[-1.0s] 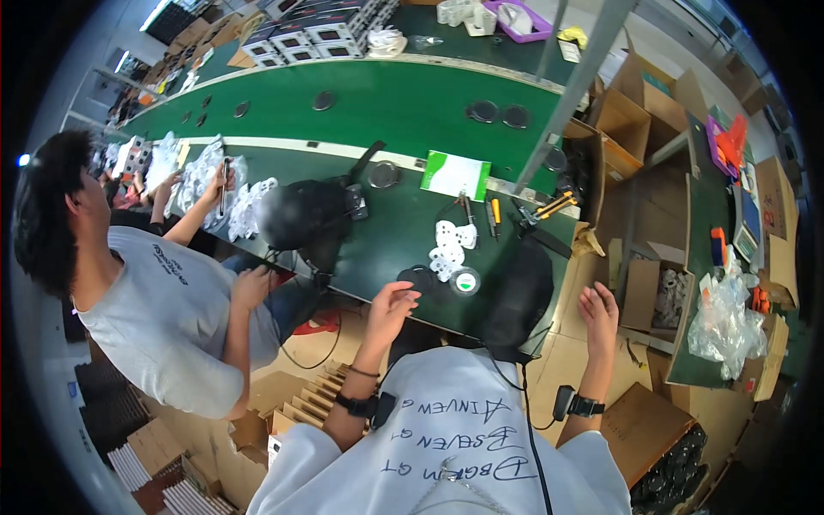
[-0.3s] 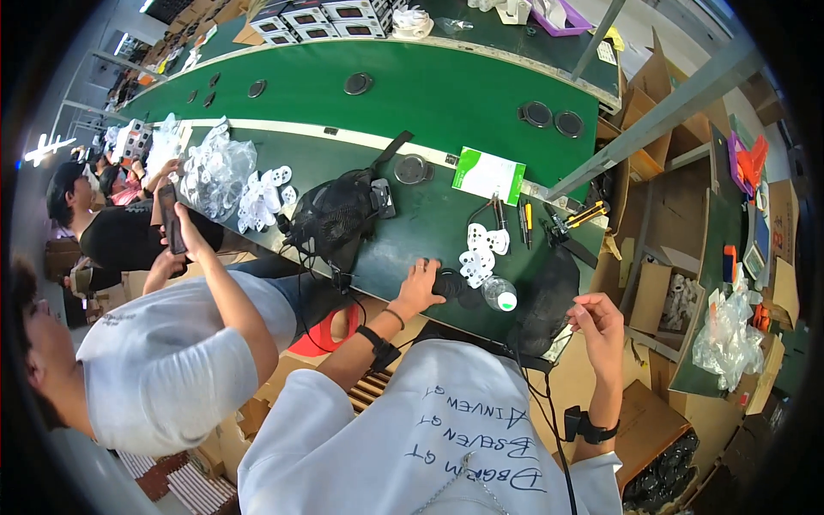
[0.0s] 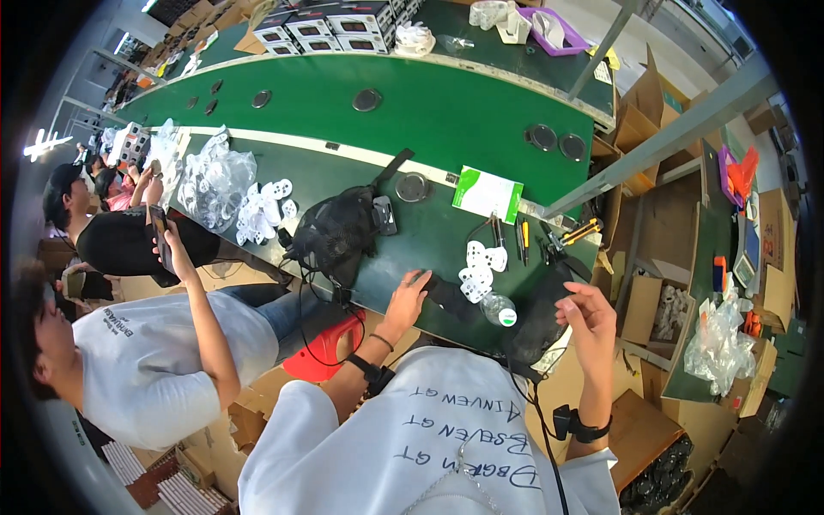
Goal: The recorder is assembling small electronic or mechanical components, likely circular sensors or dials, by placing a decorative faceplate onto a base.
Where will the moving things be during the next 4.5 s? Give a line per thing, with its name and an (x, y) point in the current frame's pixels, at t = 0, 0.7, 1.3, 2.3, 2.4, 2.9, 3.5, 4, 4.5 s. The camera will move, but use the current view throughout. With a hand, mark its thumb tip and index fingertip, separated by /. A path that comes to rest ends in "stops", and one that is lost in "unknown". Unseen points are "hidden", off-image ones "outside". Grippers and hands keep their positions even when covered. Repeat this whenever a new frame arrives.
black round adhesive pad: (417, 279) (475, 323) (476, 358) (473, 364) (474, 349) (504, 347) (583, 349) (597, 363) (583, 344)
dark gray round base: (412, 187) (412, 187) (412, 187) (412, 187) (412, 187) (412, 187) (412, 187) (412, 170) (458, 210)
white round backing paper with holes: hidden (475, 323) (477, 359) (473, 364) (474, 349) (483, 338) hidden hidden hidden
left hand: (425, 294)/(430, 277) (474, 343)/(462, 308) (484, 361)/(480, 326) (486, 368)/(490, 339) (482, 362)/(481, 332) (467, 334)/(471, 325) (444, 235)/(430, 226) (420, 174)/(391, 185) (441, 217)/(436, 201)
right hand: (568, 303)/(568, 289) (507, 343)/(504, 318) (510, 359)/(501, 338) (499, 371)/(500, 340) (497, 360)/(508, 330) (511, 357)/(519, 331) (580, 356)/(587, 349) (593, 370)/(606, 352) (589, 352)/(598, 339)

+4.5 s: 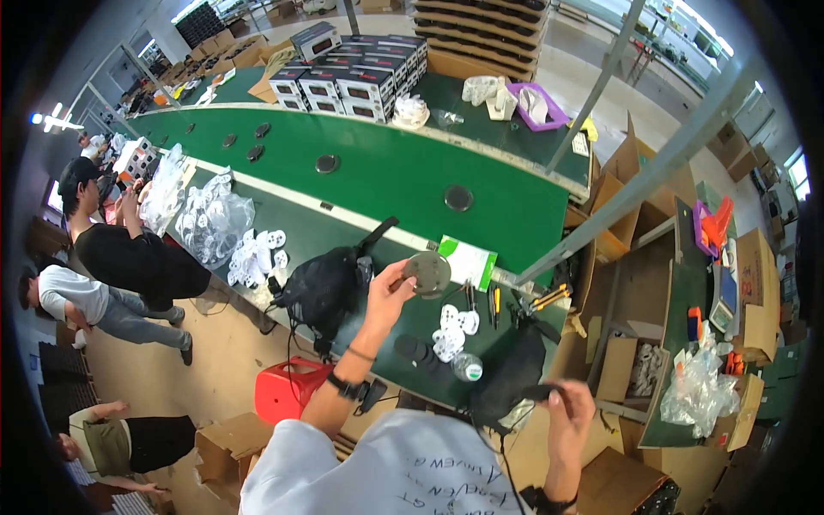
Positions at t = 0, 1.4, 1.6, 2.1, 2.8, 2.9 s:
black round adhesive pad: (542, 391) (474, 432) (469, 429) (468, 416) hidden hidden
dark gray round base: (427, 273) (475, 440) (471, 435) (472, 416) (597, 271) (597, 269)
left hand: (415, 280)/(411, 265) (436, 432)/(426, 426) (436, 431)/(426, 423) (435, 425)/(422, 412) (402, 363)/(407, 350) (396, 361)/(400, 349)
right hand: (548, 398)/(556, 387) (487, 441)/(492, 440) (490, 433)/(498, 427) (493, 415)/(511, 401) (598, 321)/(595, 314) (600, 325)/(595, 317)

